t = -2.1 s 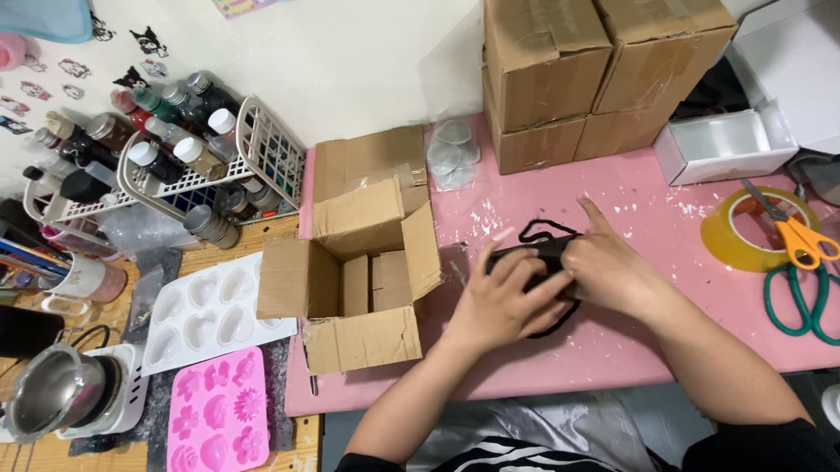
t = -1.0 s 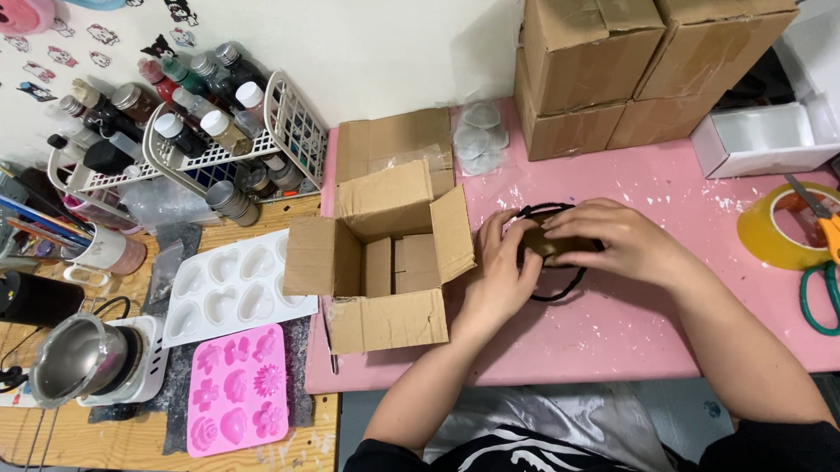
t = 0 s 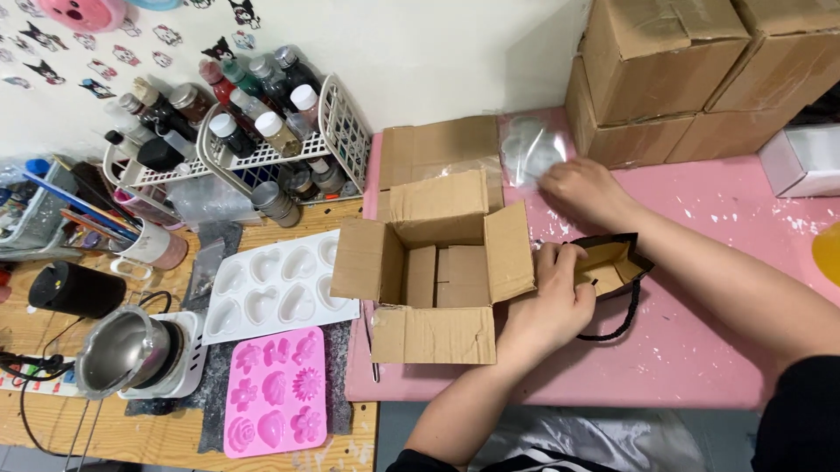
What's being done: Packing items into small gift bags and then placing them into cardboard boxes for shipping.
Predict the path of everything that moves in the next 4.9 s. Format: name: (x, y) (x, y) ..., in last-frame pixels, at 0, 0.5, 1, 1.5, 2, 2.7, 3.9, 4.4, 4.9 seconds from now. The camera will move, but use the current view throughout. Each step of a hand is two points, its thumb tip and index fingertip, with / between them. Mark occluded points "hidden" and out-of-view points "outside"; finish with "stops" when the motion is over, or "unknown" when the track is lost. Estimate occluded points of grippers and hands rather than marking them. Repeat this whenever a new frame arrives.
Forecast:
clear packet with pale disc: (535, 157) (544, 188) (579, 180) (617, 243) (598, 257) (608, 261) hidden hidden hidden
clear packet with pale disc: hidden (523, 153) (523, 153) (523, 153) (523, 153) (523, 153) (551, 198) (611, 152) (611, 249)
left hand: (582, 287)/(578, 256) (590, 297)/(589, 268) (579, 293)/(578, 256) (582, 286)/(576, 246) (582, 278)/(562, 224) (596, 293)/(596, 275) (599, 302)/(583, 287) (596, 296)/(588, 283) (595, 292)/(592, 278)
right hand: (550, 195)/(551, 190) (552, 200)/(574, 172) (586, 198)/(588, 182) (624, 259)/(612, 248) (600, 265)/(588, 224) (619, 252)/(609, 244) (543, 215)/(578, 175) (618, 170)/(616, 143) (619, 265)/(609, 250)

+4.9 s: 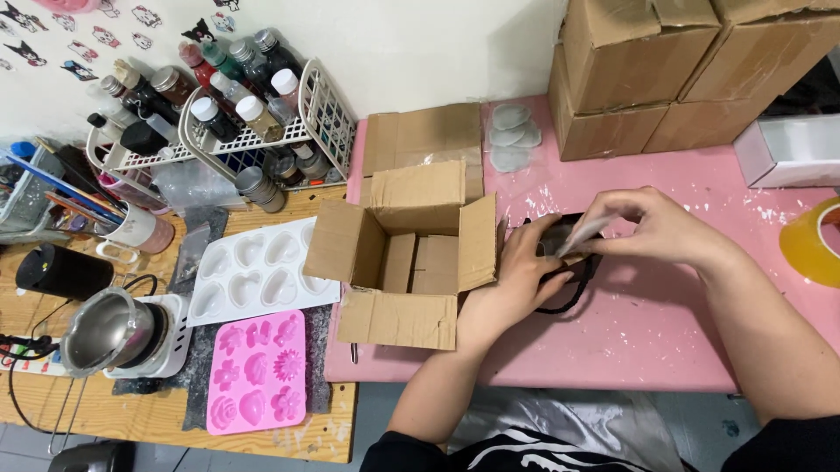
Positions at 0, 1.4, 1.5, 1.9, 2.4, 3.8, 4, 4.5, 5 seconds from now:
black paper gift bag: (567, 249) (562, 249) (563, 250) (561, 253) (560, 251) (568, 252) (571, 252) (574, 237) (576, 230)
clear packet with pale disc: (511, 157) (511, 157) (511, 157) (523, 171) (556, 202) (597, 224) (592, 230) (584, 233) (581, 227)
left hand: (570, 278)/(567, 265) (566, 276)/(556, 261) (567, 280)/(561, 263) (567, 284)/(560, 265) (565, 282)/(562, 264) (568, 283)/(570, 266) (569, 280)/(579, 259) (569, 267)/(550, 236) (562, 265)/(571, 233)
right hand: (592, 252)/(584, 237) (571, 188)/(572, 182) (554, 176)/(552, 169) (549, 216)/(538, 193) (557, 225)/(575, 173) (605, 238)/(602, 221) (598, 249)/(591, 225) (594, 248)/(587, 229) (589, 254)/(589, 242)

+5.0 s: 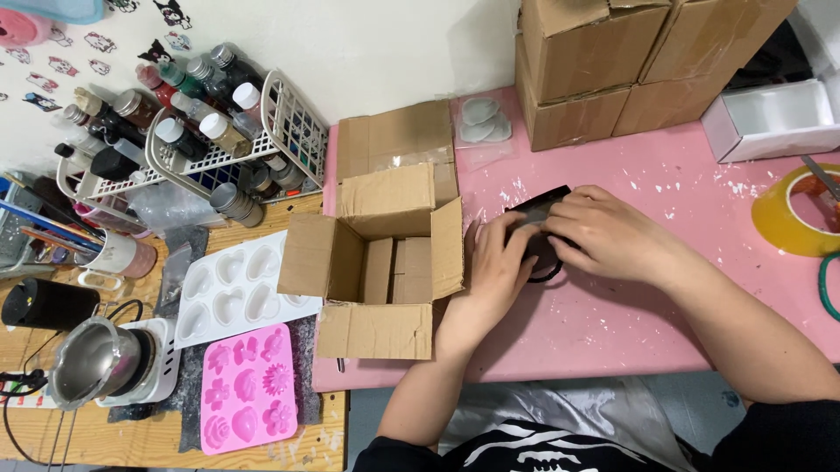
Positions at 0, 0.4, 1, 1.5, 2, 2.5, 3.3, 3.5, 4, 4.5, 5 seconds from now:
black paper gift bag: (539, 223) (540, 221) (521, 230) (520, 241) (508, 242) (516, 247) (565, 216) (590, 200) (576, 295) (571, 290) (569, 333)
open cardboard box: (383, 262) (383, 262) (383, 262) (383, 262) (383, 262) (383, 262) (376, 276) (413, 299) (576, 259) (571, 252) (544, 244)
left hand: (531, 259)/(534, 227) (531, 259)/(536, 239) (529, 262)/(530, 244) (536, 273)/(531, 267) (535, 274)/(532, 269) (527, 262)/(537, 226) (432, 328)/(419, 313) (440, 377)/(441, 356) (539, 340)/(556, 318) (544, 336)/(554, 308) (497, 308)/(454, 254)
right hand: (554, 246)/(553, 234) (553, 249)/(544, 229) (542, 244)/(534, 220) (498, 181)/(484, 146) (506, 195)/(497, 172) (571, 281)/(534, 224) (606, 196)/(608, 185) (640, 171)/(645, 157) (594, 221)/(588, 202) (571, 243)/(564, 219) (721, 220)/(722, 183)

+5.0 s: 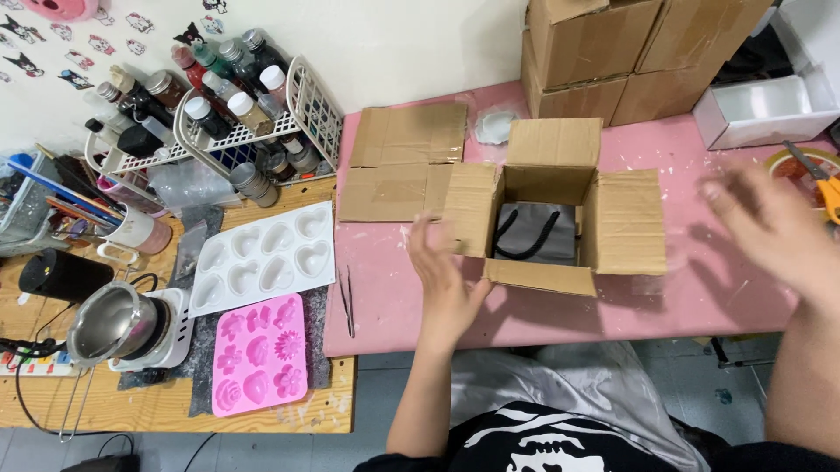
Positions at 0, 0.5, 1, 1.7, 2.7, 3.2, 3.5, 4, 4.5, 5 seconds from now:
open cardboard box: (545, 216) (584, 218) (576, 213) (576, 232) (569, 238) (571, 231) (573, 234) (567, 225) stops
left hand: (499, 279)/(461, 224) (535, 298)/(507, 230) (494, 197)/(486, 159) (527, 281)/(526, 250) (541, 251)/(529, 230) (562, 271)/(512, 199) (569, 276)/(565, 208) (568, 270)/(572, 220) (570, 264)/(577, 221) (571, 264)/(565, 219)
right hand: (707, 196)/(708, 165) (662, 300)/(684, 224) (639, 268)/(678, 216) (621, 195)/(628, 176) (630, 224)/(606, 197) (617, 231)/(595, 207) (625, 235)/(594, 214) (615, 248)/(594, 214) (623, 242)/(639, 204) (604, 214)/(627, 217)

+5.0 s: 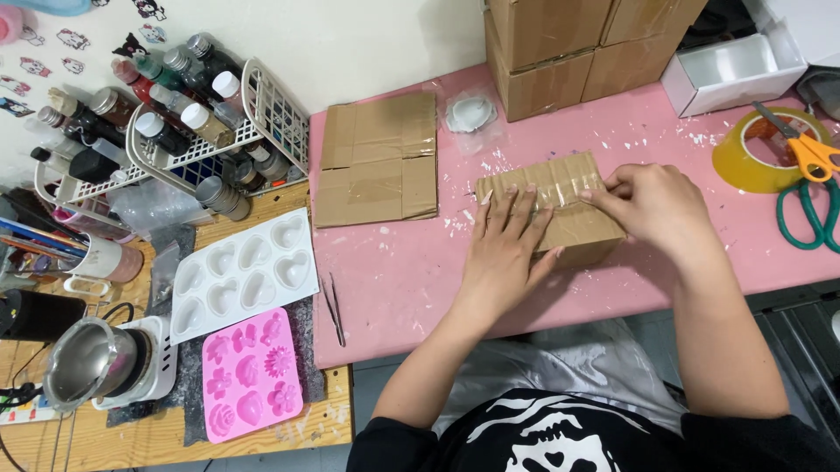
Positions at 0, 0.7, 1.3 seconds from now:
left hand: (558, 251)/(547, 206) (545, 213)/(535, 202) (538, 214)/(525, 194)
right hand: (584, 197)/(608, 197) (577, 196)/(598, 199) (569, 207)/(594, 210)

